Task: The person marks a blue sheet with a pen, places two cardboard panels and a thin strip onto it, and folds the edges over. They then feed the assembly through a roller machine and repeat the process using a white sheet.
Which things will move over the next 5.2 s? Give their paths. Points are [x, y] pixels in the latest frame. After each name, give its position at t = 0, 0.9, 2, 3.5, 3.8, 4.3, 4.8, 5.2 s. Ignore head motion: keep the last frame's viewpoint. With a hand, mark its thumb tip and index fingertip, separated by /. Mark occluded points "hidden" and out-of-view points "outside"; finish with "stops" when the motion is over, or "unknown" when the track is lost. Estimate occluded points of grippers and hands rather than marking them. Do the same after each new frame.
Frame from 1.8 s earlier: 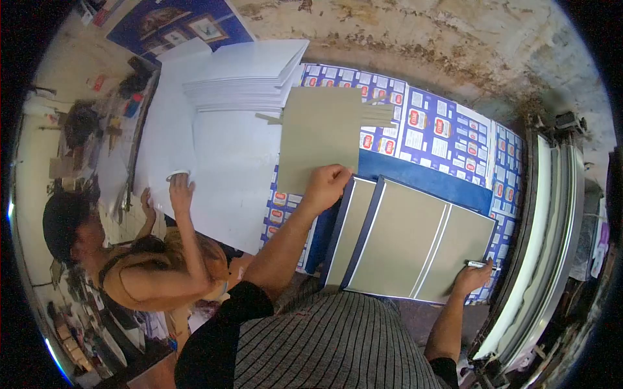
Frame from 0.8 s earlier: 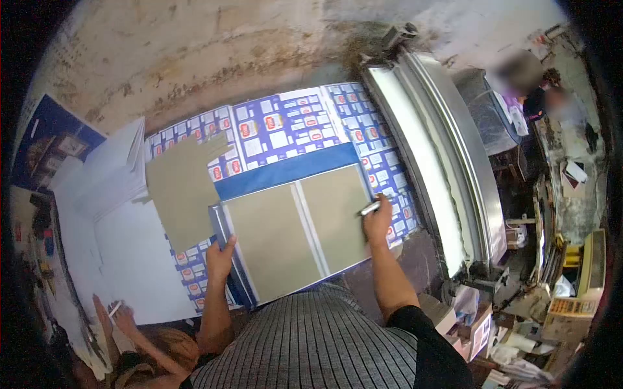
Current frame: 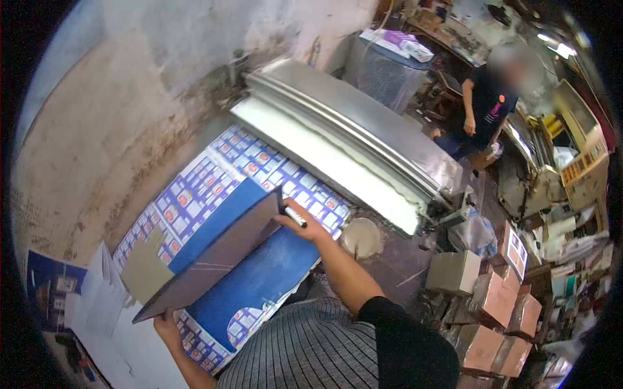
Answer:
black and white marker pen: [295, 216] [274, 231] [241, 285] [250, 283] [250, 281] [241, 280] [232, 275] [232, 273]
blue hardcover book case: [222, 257] [235, 269] [235, 256] stops
left hand: [167, 306]/[165, 301] [184, 294]/[187, 293] [209, 272]/[218, 268] [225, 270]/[227, 270] [228, 269]/[231, 269] [217, 268]/[219, 267] [216, 266]/[217, 260] [217, 264]/[217, 258]
right hand: [276, 219]/[277, 204] [261, 229]/[261, 223] [238, 293]/[228, 282] [244, 287]/[239, 277] [246, 285]/[243, 274] [247, 290]/[242, 277] [246, 282]/[239, 273] [250, 280]/[238, 271]

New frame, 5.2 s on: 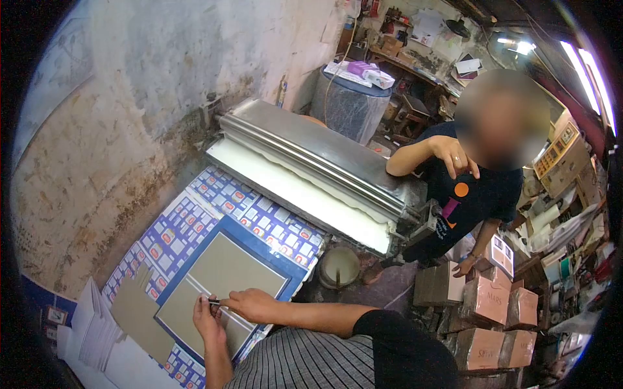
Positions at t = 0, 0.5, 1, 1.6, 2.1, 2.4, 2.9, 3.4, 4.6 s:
blue hardcover book case: [220, 286] [220, 286] [220, 286] [220, 286] [220, 286] [220, 286] [218, 302] [220, 303] [224, 302]
left hand: [203, 295]/[202, 290] [203, 293]/[203, 289] [201, 294]/[199, 289] [195, 290]/[193, 286] [205, 288]/[206, 285] [201, 296]/[204, 292] [183, 345]/[177, 349] [182, 342]/[176, 346] [185, 350]/[186, 353]
right hand: [234, 307]/[223, 300] [233, 305]/[223, 298] [230, 307]/[223, 296] [230, 310]/[226, 299] [235, 309]/[240, 302] [237, 315]/[238, 312] [251, 255]/[255, 245] [249, 251]/[252, 245] [252, 243]/[252, 244]

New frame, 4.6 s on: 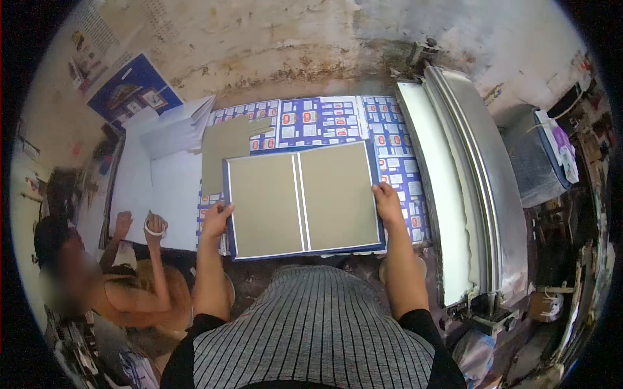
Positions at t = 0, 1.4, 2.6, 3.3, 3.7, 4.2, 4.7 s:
black and white marker pen: hidden hidden [225, 232] [190, 216] [220, 191] [230, 195] [230, 197]
blue hardcover book case: [302, 201] [302, 209] [295, 208] [269, 167] hidden hidden hidden
blue hardcover book case: hidden hidden hidden [275, 197] [289, 190] [291, 194] [293, 193]
left hand: [231, 203]/[229, 204] [290, 182]/[290, 181] [235, 228]/[233, 232] [199, 184]/[203, 187] [230, 182]/[228, 190] [240, 189]/[234, 197] [241, 190]/[235, 196]
right hand: [372, 184]/[371, 185] [408, 315]/[410, 314] [364, 224]/[372, 217] [369, 171]/[371, 171] [355, 182]/[360, 180] [265, 190]/[273, 171] [295, 152]/[306, 138]

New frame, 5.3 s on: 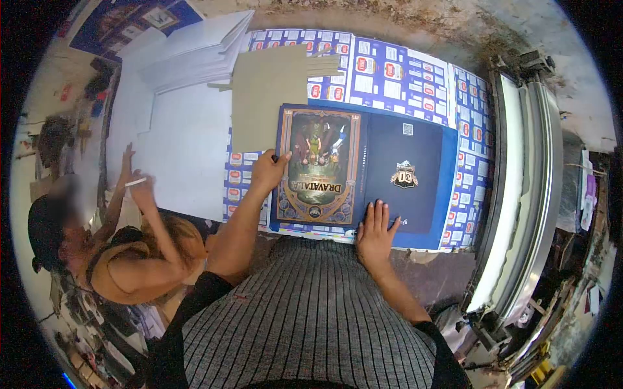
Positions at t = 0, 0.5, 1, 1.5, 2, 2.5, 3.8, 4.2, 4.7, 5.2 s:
black and white marker pen: [274, 159] [275, 158] [275, 156] [270, 155] [256, 154] [58, 295] hidden hidden [284, 171] [287, 174]
blue hardcover book case: hidden hidden hidden hidden [296, 151] [160, 125] [377, 174] [378, 176] [381, 176] [384, 178]
blue hardcover book case: [362, 170] [361, 175] [359, 173] [360, 171] [391, 180] [381, 175] hidden hidden hidden hidden
left hand: [290, 151]/[277, 158] [290, 152]/[278, 158] [290, 152]/[279, 156] [291, 153]/[278, 156] [274, 146]/[270, 145] [63, 244]/[37, 231] [297, 160]/[285, 164] [296, 160]/[283, 163] [305, 166]/[295, 167] [306, 173]/[291, 170]
right hand: [361, 220]/[371, 201] [366, 103]/[374, 87] [356, 222]/[360, 200] [430, 178]/[437, 178] [460, 202]/[463, 190] [430, 160]/[451, 142] [383, 130]/[389, 110] [418, 189]/[434, 172] [442, 168]/[445, 165] [438, 171]/[446, 160]

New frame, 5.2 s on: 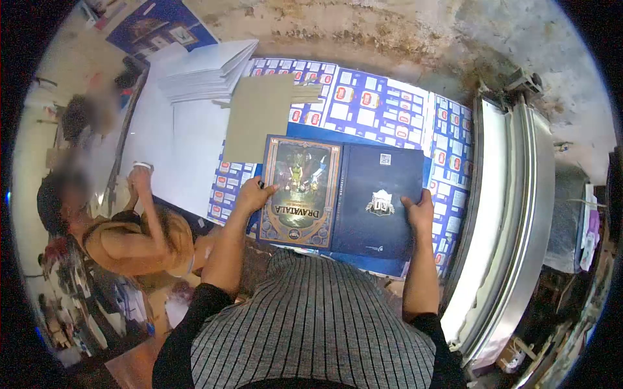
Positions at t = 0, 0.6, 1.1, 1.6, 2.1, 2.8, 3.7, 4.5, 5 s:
black and white marker pen: [261, 185] [230, 231] [203, 276] [323, 380] [336, 366] [315, 366] hidden hidden hidden
blue hardcover book case: [341, 197] [324, 173] [283, 200] [317, 297] [311, 298] [279, 319] [284, 309] [273, 294] [275, 298]
left hand: [276, 186]/[266, 182] [254, 192]/[246, 181] [206, 253]/[207, 246] [309, 373]/[303, 366] [310, 359]/[315, 356] [289, 358]/[296, 353] [280, 343]/[287, 344] [272, 334]/[276, 333] [323, 345]/[328, 344]
right hand: [405, 197]/[416, 187] [408, 193]/[418, 172] [370, 185]/[367, 181] [355, 250]/[358, 241] [288, 260]/[288, 246] [237, 306]/[236, 294] [258, 300]/[261, 286] [260, 286]/[253, 274] [248, 320]/[235, 319]

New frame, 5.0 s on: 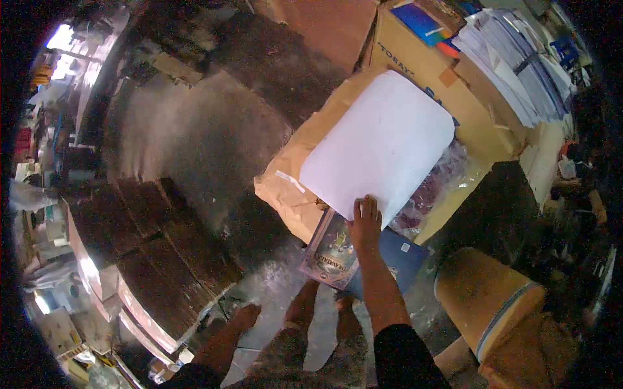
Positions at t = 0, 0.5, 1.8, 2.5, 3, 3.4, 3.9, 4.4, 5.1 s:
printed cover sheet with white back: [380, 148] [378, 146] outside hidden outside stops
left hand: [261, 308]/[259, 307] [250, 306]/[248, 299] outside outside outside outside outside unknown
right hand: [348, 220]/[360, 196] [350, 221]/[347, 213] outside unknown

